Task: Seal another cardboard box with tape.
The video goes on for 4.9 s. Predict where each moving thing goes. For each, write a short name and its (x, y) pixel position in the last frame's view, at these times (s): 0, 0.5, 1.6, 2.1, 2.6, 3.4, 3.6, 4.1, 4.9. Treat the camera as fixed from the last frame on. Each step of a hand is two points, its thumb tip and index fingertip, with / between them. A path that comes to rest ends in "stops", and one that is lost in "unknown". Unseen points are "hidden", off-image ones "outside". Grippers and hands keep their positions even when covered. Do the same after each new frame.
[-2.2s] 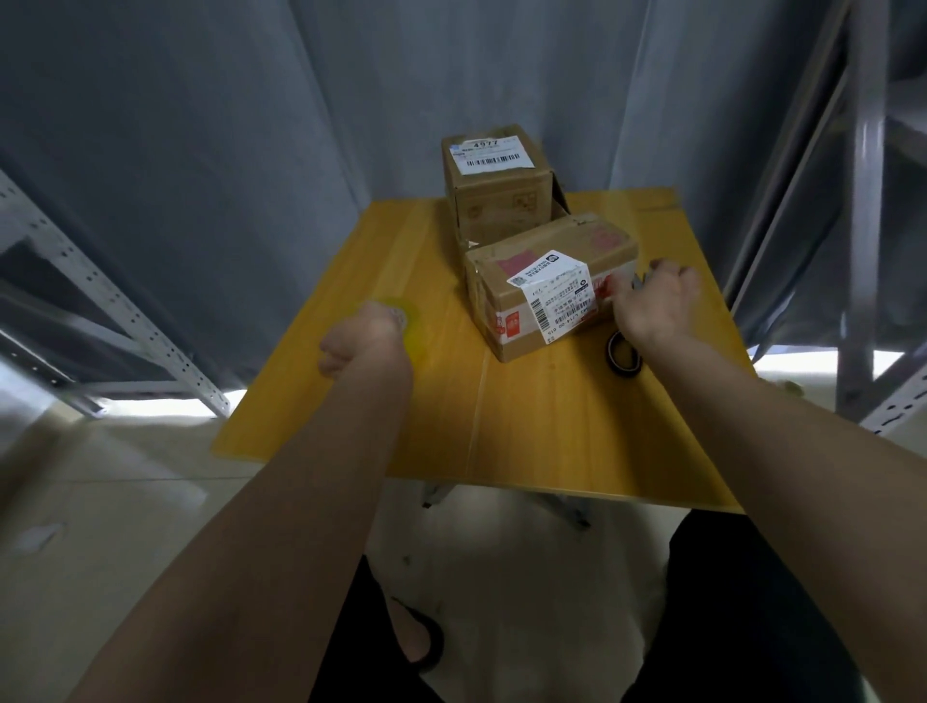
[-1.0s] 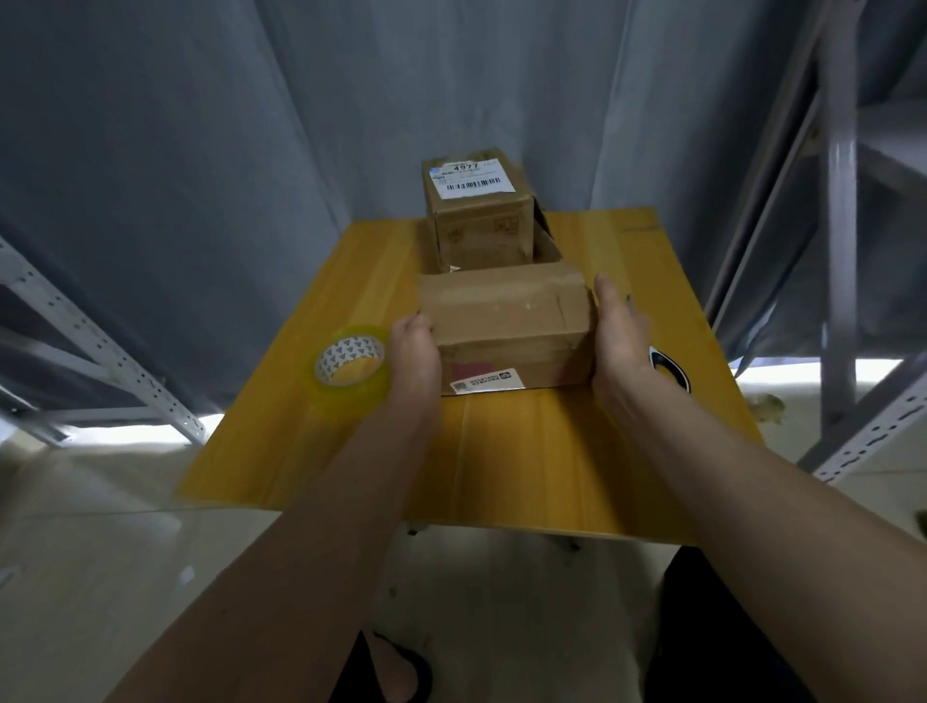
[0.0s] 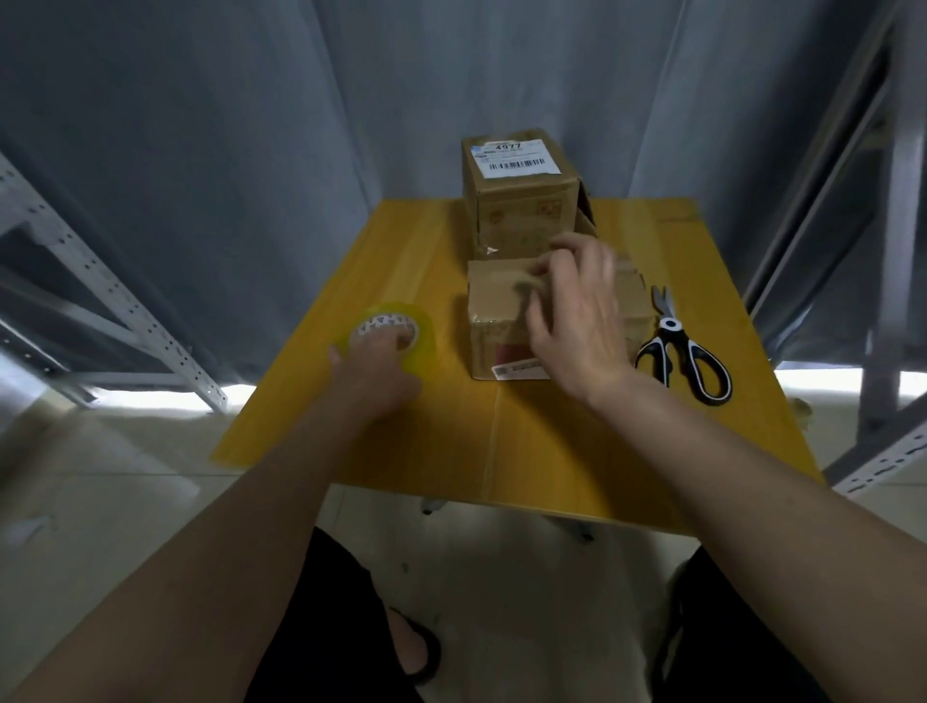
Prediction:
yellowish roll of packing tape: (388, 338) (407, 280) (502, 230) (525, 236) (526, 240) (517, 250) (517, 250) (518, 231) (547, 224)
left hand: (407, 383)/(409, 336) (427, 316)/(413, 292) (530, 244)/(511, 209) (560, 258)/(539, 218) (554, 263)/(522, 215) (539, 192)/(541, 177) (538, 188)/(535, 182) (488, 157)/(480, 166) (481, 166)/(488, 165)
right hand: (536, 292)/(542, 274) (469, 286)/(464, 243) (527, 173)/(523, 168) (563, 181)/(559, 176) (564, 184)/(566, 191) (550, 200)/(558, 200) (553, 200)/(561, 199) (470, 274)/(498, 257) (511, 291)/(534, 255)

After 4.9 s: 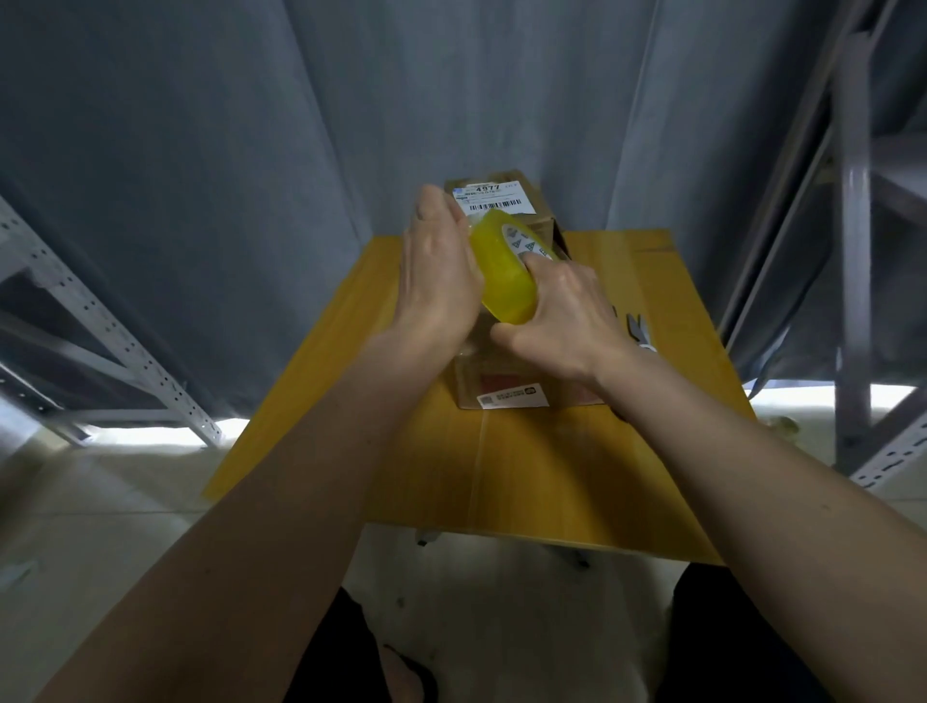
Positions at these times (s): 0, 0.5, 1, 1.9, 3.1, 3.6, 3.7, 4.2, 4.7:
yellowish roll of packing tape: (514, 267) (514, 272) (546, 204) (514, 247) (517, 263) (519, 263) (519, 264) (507, 269) (531, 268)
left hand: (453, 215)/(459, 214) (464, 234)/(472, 236) (477, 256)/(480, 252) (428, 306)/(435, 306) (438, 329)/(449, 339) (453, 348)/(461, 356) (440, 331)/(451, 327) (519, 376)/(475, 294) (511, 373)/(467, 286)
right hand: (486, 326)/(507, 292) (519, 311)/(550, 256) (525, 227)/(534, 224) (503, 268)/(528, 270) (532, 268)/(537, 274) (535, 273)/(536, 279) (534, 272)/(535, 279) (510, 278)/(530, 282) (545, 282)/(547, 282)

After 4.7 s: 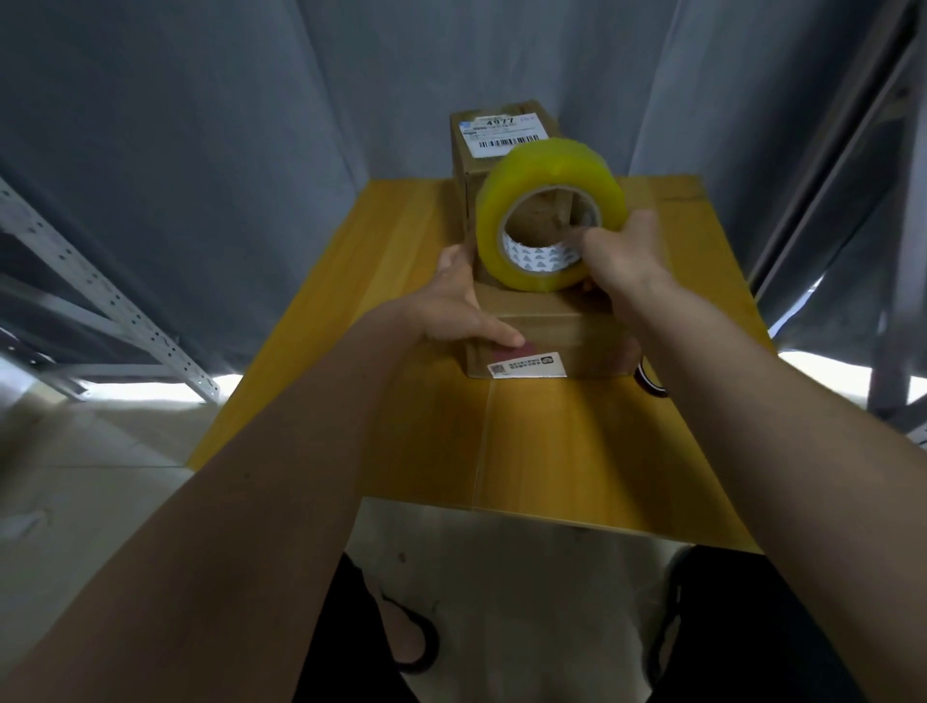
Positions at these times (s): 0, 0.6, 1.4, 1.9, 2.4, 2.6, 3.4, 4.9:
long cardboard box with red markings: (550, 320) (558, 317) (558, 318) (555, 319) (557, 316) (557, 315) (505, 320) (501, 320)
yellowish roll of packing tape: (550, 216) (600, 214) (599, 218) (583, 222) (633, 209) (646, 203) (610, 210) (639, 222)
left hand: (523, 337)/(475, 237) (522, 339)/(470, 231) (530, 353)/(479, 225) (575, 347)/(530, 250) (571, 344)/(520, 228) (570, 345)/(520, 228) (524, 355)/(486, 237) (567, 336)/(520, 241)
right hand: (566, 233)/(569, 233) (616, 223)/(625, 227) (613, 222)/(608, 224) (577, 237)/(597, 234) (642, 207)/(646, 207) (651, 200)/(661, 203) (612, 210)/(619, 222) (618, 242)/(624, 251)

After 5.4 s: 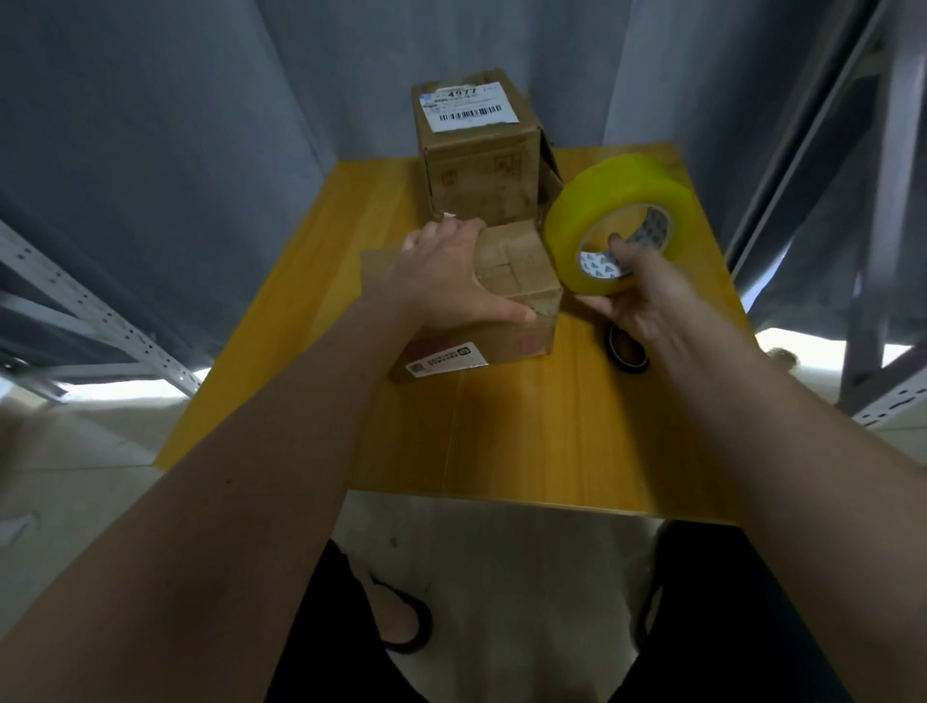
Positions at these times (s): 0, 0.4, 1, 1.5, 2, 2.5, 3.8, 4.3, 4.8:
long cardboard box with red markings: (463, 299) (461, 290) (453, 290) (456, 292) (525, 257) (481, 279) (495, 278) (508, 262) (516, 247)
yellowish roll of packing tape: (618, 226) (614, 240) (610, 245) (612, 237) (584, 62) (473, 93) (490, 99) (488, 96) (495, 91)
black and white scissors: (627, 345) (627, 345) (627, 345) (627, 345) (627, 345) (627, 345) (627, 345) (627, 345) (646, 308)
left hand: (534, 314)/(486, 221) (536, 301)/(542, 219) (482, 343)/(403, 237) (548, 317)/(511, 194) (583, 225)/(477, 113) (528, 212)/(459, 158) (428, 204)/(431, 182) (431, 200)/(438, 180) (444, 206)/(412, 172)
right hand: (596, 241)/(599, 249) (582, 256)/(578, 263) (581, 265)/(583, 272) (576, 267)/(581, 267) (571, 101)/(579, 119) (488, 99)/(491, 134) (485, 117)/(495, 118) (581, 151)/(579, 171) (625, 319)/(633, 313)

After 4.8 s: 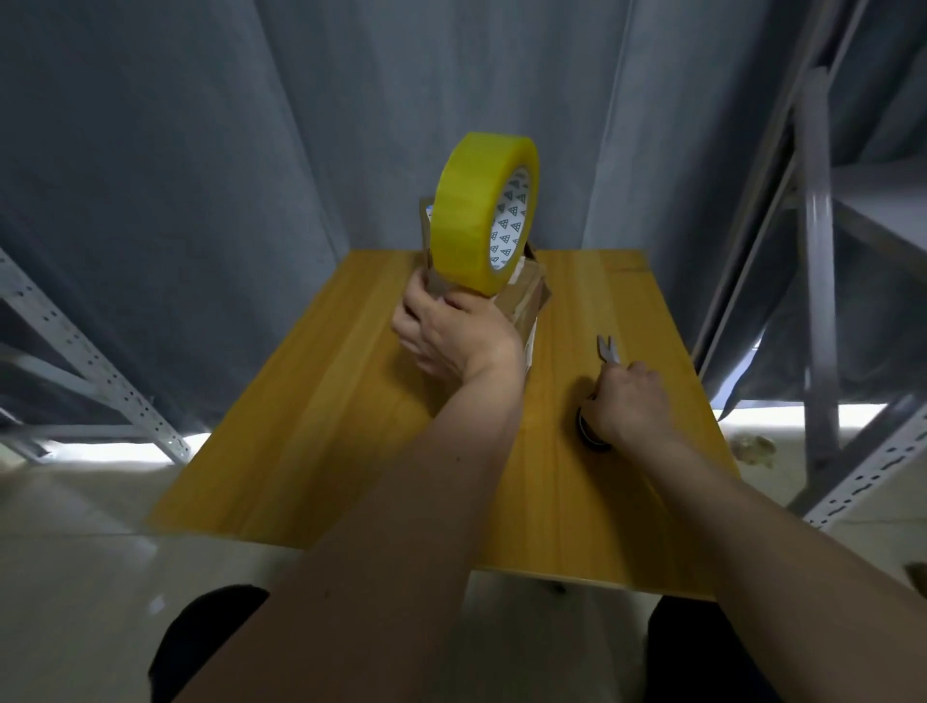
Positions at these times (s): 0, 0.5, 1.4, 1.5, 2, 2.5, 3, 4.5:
long cardboard box with red markings: (498, 333) (496, 345) (472, 348) stops
yellowish roll of packing tape: (485, 215) (484, 216) (469, 220) (464, 219) (452, 215) (459, 207) (435, 203) (339, 203)
black and white scissors: (608, 388) (605, 391) (625, 330) (626, 340) (620, 334) (570, 313) (551, 308) (573, 386)
left hand: (441, 298)/(416, 270) (438, 289)/(434, 264) (488, 281)/(470, 244) (485, 284)/(467, 244) (484, 272)/(453, 232) (489, 265)/(459, 224) (465, 253)/(450, 221) (393, 241)/(363, 208)
right hand: (598, 399)/(606, 394) (613, 403)/(630, 388) (569, 328)/(591, 301) (572, 344)/(590, 308) (586, 368)/(600, 308) (543, 337)/(552, 285) (543, 335)/(548, 300) (570, 402)/(591, 390)

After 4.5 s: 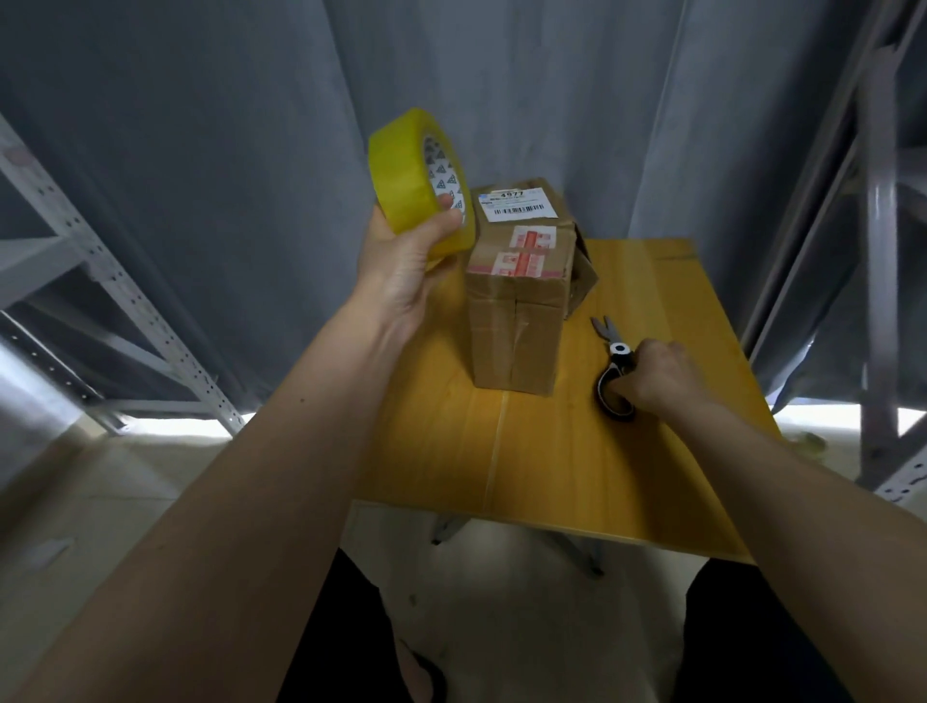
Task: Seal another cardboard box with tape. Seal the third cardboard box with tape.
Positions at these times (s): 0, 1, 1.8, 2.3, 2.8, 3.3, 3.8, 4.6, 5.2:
long cardboard box with red markings: (519, 307) (510, 310) (572, 304) (633, 274) (688, 216) (649, 250) stops
cardboard box with 4977 label: (524, 217) (524, 217) (524, 217) (524, 217) (524, 217) (534, 234) (521, 232) (531, 244) (559, 273)
yellowish roll of packing tape: (420, 186) (424, 367) stops
black and white scissors: (618, 368) hidden (645, 390) stops
left hand: (465, 220)/(436, 191) (434, 395)/(422, 365) (571, 375)/(540, 307) (618, 299)/(538, 269) (692, 299)/(619, 262) (514, 242)/(454, 231) (479, 222)/(510, 238) (522, 321)/(485, 282) (494, 333)/(491, 269)
right hand: (617, 380)/(638, 369) (507, 298)/(505, 253) (538, 284)/(576, 243) (695, 209)/(742, 252) (653, 236)/(721, 222) (619, 248)/(662, 232) (536, 206)/(560, 222) (564, 327)/(573, 276) (644, 227)/(571, 260)

